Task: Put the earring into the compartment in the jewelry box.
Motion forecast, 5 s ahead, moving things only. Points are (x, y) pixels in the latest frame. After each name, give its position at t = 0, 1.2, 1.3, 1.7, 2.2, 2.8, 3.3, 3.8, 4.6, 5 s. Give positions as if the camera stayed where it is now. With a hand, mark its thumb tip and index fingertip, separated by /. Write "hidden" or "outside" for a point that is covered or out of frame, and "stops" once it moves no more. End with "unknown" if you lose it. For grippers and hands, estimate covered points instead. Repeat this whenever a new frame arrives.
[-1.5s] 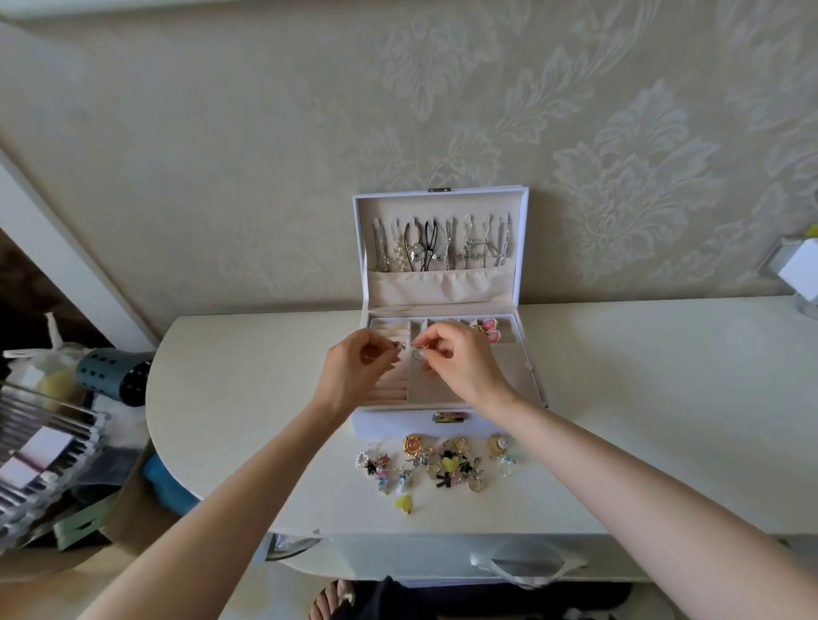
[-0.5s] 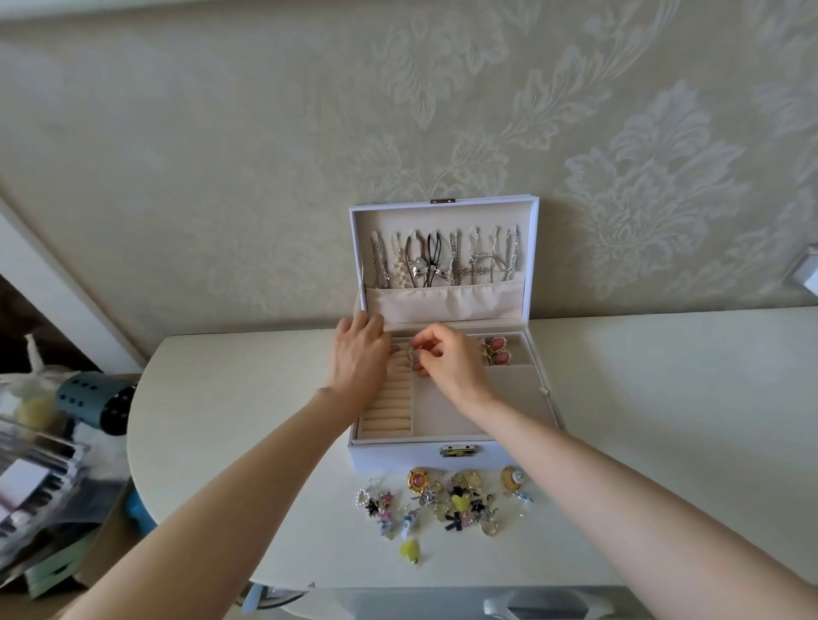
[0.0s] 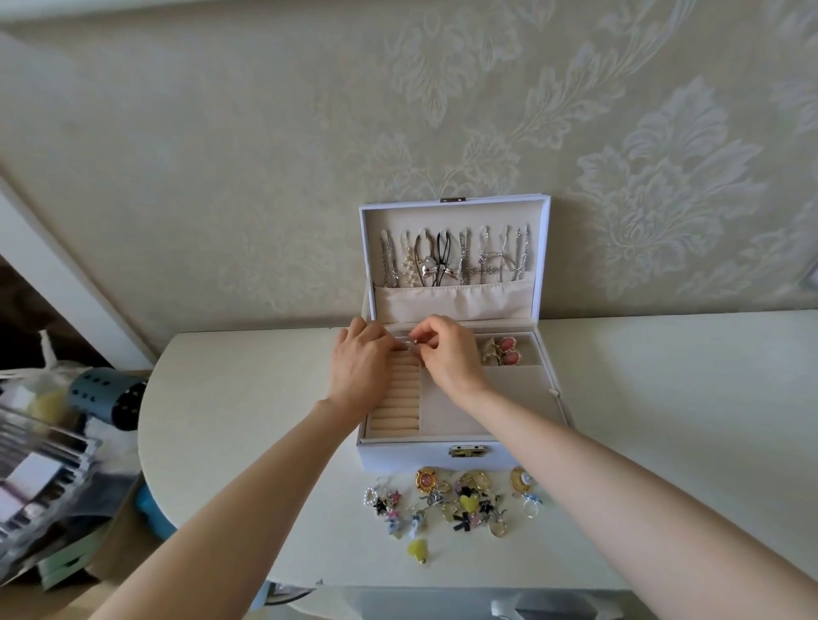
blue flower earring: (532, 500) (532, 500) (532, 500) (532, 500) (532, 500) (532, 500) (529, 501) (525, 510) (404, 359) (404, 358)
left hand: (380, 352)/(397, 355) (394, 459)/(377, 456) (418, 479)/(399, 465) (421, 471)/(414, 461) (367, 502)/(373, 487) (374, 492)/(368, 490) (409, 508)/(382, 487) (405, 490)/(412, 477) (408, 368)/(393, 356) (402, 361)/(392, 352)
right hand: (423, 348)/(411, 340) (443, 408)/(426, 403) (452, 436)/(436, 437) (486, 473)/(466, 472) (493, 489)/(475, 483) (528, 479)/(515, 480) (536, 497)/(535, 481) (522, 519)/(532, 508) (434, 380)/(427, 376) (434, 383)/(419, 382)

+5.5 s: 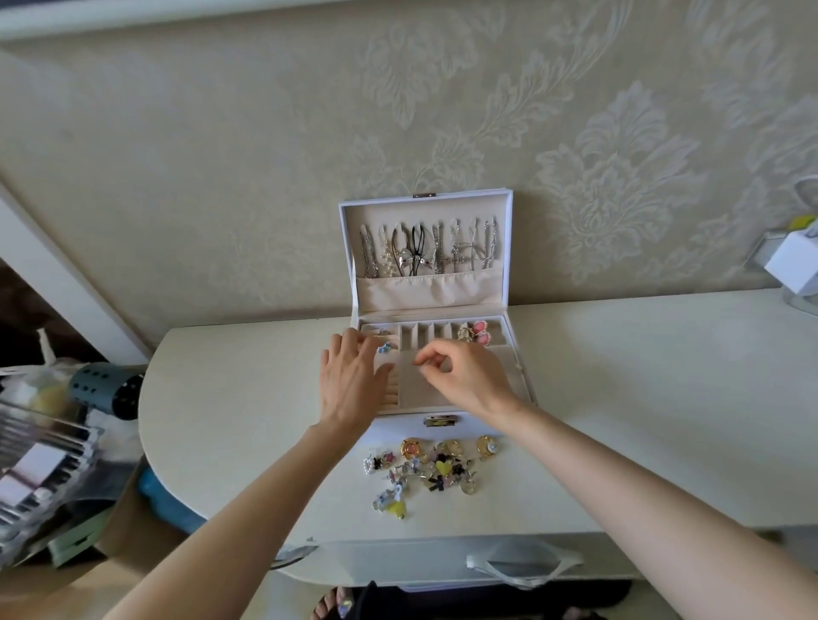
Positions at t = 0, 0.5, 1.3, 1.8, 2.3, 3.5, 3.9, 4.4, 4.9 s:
black and pink bow earring: (436, 483) (436, 483) (436, 483) (436, 483) (436, 483) (436, 408) (408, 346) (392, 330) (408, 335)
black and pink bow earring: (458, 469) (458, 469) (460, 463) (465, 457) hidden (458, 396) (432, 351) (409, 331) (415, 331)
left hand: (388, 364)/(379, 344) (424, 461)/(417, 455) (411, 480)/(406, 466) (432, 488)/(427, 471) (413, 489)/(422, 472) (432, 413)/(420, 413) (403, 342)/(409, 339) (395, 325)/(392, 325) (398, 326)/(390, 326)
right hand: (420, 365)/(413, 364) (471, 460)/(458, 450) (460, 456)/(458, 453) (456, 459)/(451, 458) (453, 450)/(447, 445) (460, 403)/(443, 379) (438, 354)/(431, 339) (412, 327)/(409, 323) (424, 326)/(418, 325)

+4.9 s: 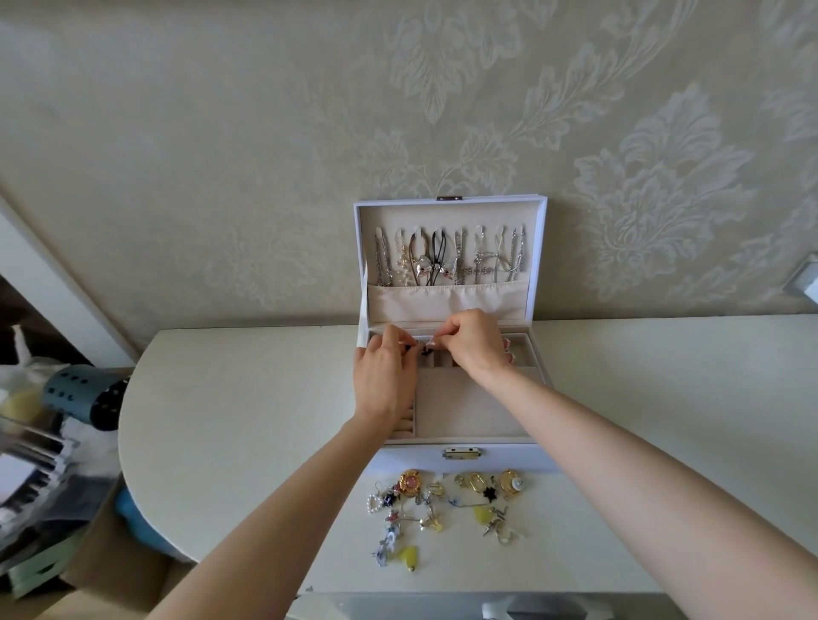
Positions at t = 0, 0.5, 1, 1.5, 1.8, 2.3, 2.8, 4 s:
left hand: (413, 340)/(404, 340) (415, 342)/(408, 338) (421, 344)/(416, 340) (414, 343)/(410, 338) (410, 337)/(402, 334) (405, 336)/(412, 331) (409, 338)/(412, 333) (404, 355)/(423, 352)
right hand: (439, 340)/(434, 340) (446, 337)/(432, 336) (451, 334)/(436, 330) (442, 332)/(428, 331) (438, 335)/(420, 328) (427, 349)/(426, 338) (421, 352)/(424, 340) (440, 349)/(435, 348)

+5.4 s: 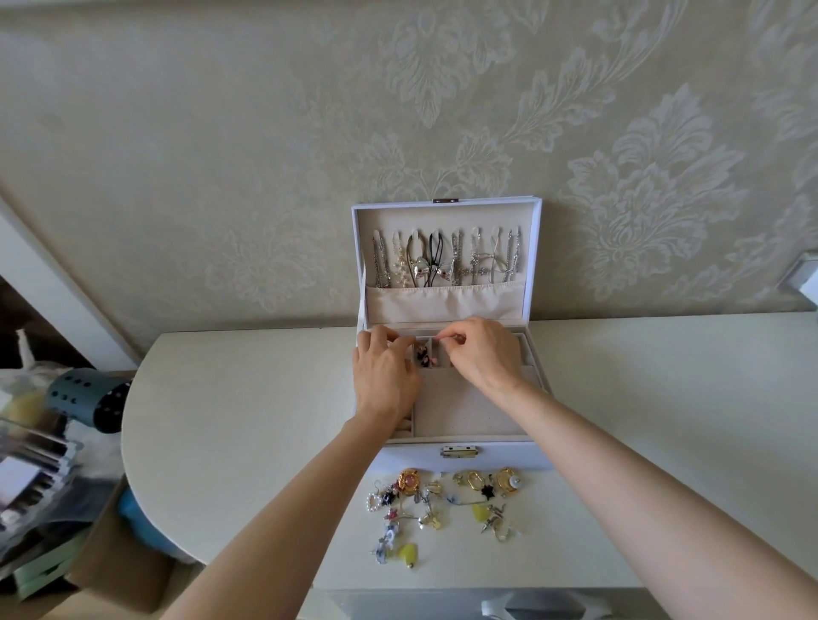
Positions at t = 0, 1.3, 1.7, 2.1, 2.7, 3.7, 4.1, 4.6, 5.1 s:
black star earring: (387, 497) (387, 497) (387, 497) (387, 497) (387, 497) (342, 483) hidden hidden hidden
pearl heart earring: (373, 502) (373, 502) (373, 502) (373, 502) (373, 502) (373, 502) (370, 498) (364, 486) (421, 364)
pearl heart earring: hidden hidden hidden hidden hidden (391, 490) (389, 488) (395, 461) (447, 359)
left hand: (400, 354)/(408, 339) (407, 365)/(434, 340) (405, 367)/(421, 337) (408, 360)/(419, 348) (374, 511)/(371, 496) (334, 487)/(336, 478) (378, 514)/(362, 496) (369, 491)/(362, 484) (403, 368)/(422, 367)
right hand: (448, 333)/(436, 335) (451, 338)/(434, 330) (445, 344)/(428, 332) (436, 345)/(426, 336) (420, 465)/(417, 465) (458, 472)/(445, 470) (391, 473)/(370, 468) (397, 463)/(388, 457) (449, 368)/(442, 361)

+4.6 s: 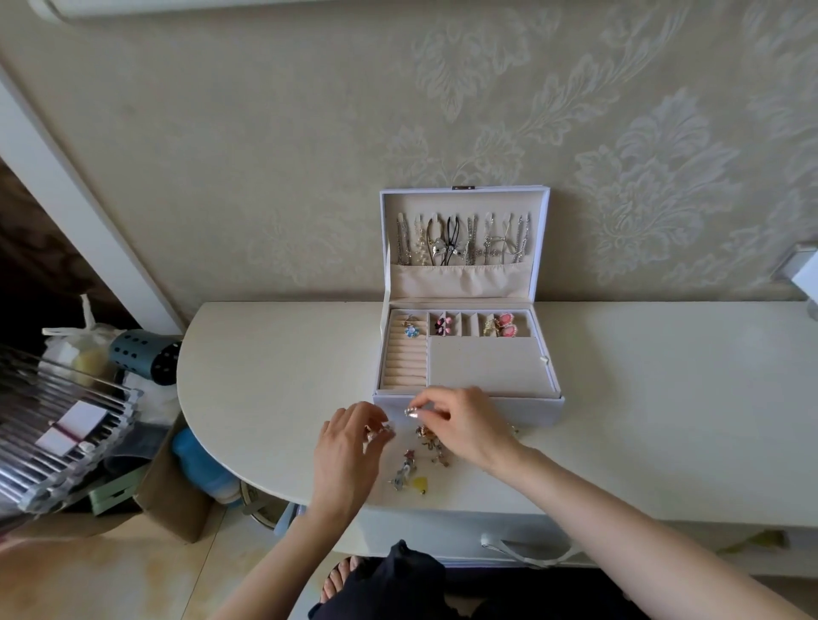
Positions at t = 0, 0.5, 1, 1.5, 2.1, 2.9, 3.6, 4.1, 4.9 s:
pearl heart earring: (386, 428) (437, 329) (455, 307) (451, 314) (451, 314) (448, 318) (460, 307) (463, 318) (459, 327)
pearl heart earring: (412, 412) (460, 328) (464, 310) (459, 314) (457, 316) (461, 312) (465, 309) (470, 319) (467, 329)
left hand: (389, 434)/(384, 427) (421, 333)/(437, 333) (458, 300)/(453, 315) (439, 295)/(432, 305) (429, 313)/(433, 310) (436, 317)/(448, 298) (451, 303)/(448, 300) (455, 321)/(459, 319) (435, 327)/(454, 333)
right hand: (414, 410)/(406, 406) (461, 335)/(455, 328) (474, 314)/(465, 303) (465, 307)/(463, 307) (473, 308)/(466, 309) (476, 304)/(461, 304) (464, 317)/(464, 301) (475, 322)/(468, 319) (472, 325)/(459, 321)

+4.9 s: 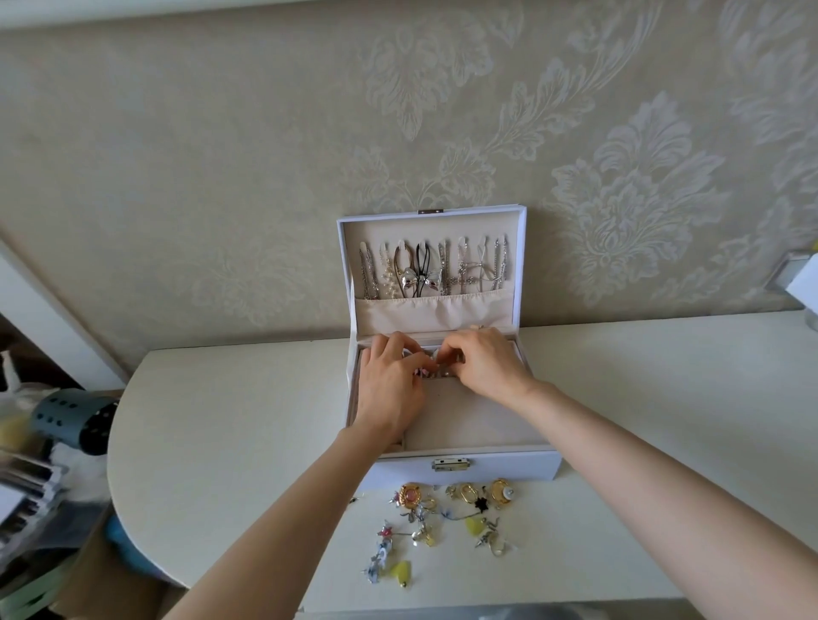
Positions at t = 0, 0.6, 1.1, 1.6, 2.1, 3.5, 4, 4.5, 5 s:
black star earring: (337, 504) (337, 504) (337, 504) hidden hidden (335, 508) (353, 502) (353, 513) hidden
blue bead and pink star earring: (385, 543) (385, 543) (385, 543) (385, 543) (383, 537) (365, 525) (365, 525) hidden hidden
left hand: (408, 370)/(432, 374) (406, 370)/(429, 372) (411, 463)/(424, 458) (383, 519)/(379, 514) (385, 544)/(376, 532) (327, 534)/(330, 520) (345, 514)/(346, 499) (436, 508)/(441, 500) (413, 514)/(422, 508)
right hand: (452, 364)/(437, 359) (454, 359)/(442, 359) (475, 445)/(477, 445) (434, 509)/(424, 490) (436, 520)/(429, 509) (396, 531)/(388, 506) (484, 497)/(490, 488) (530, 495)/(526, 491) (531, 498)/(503, 491)

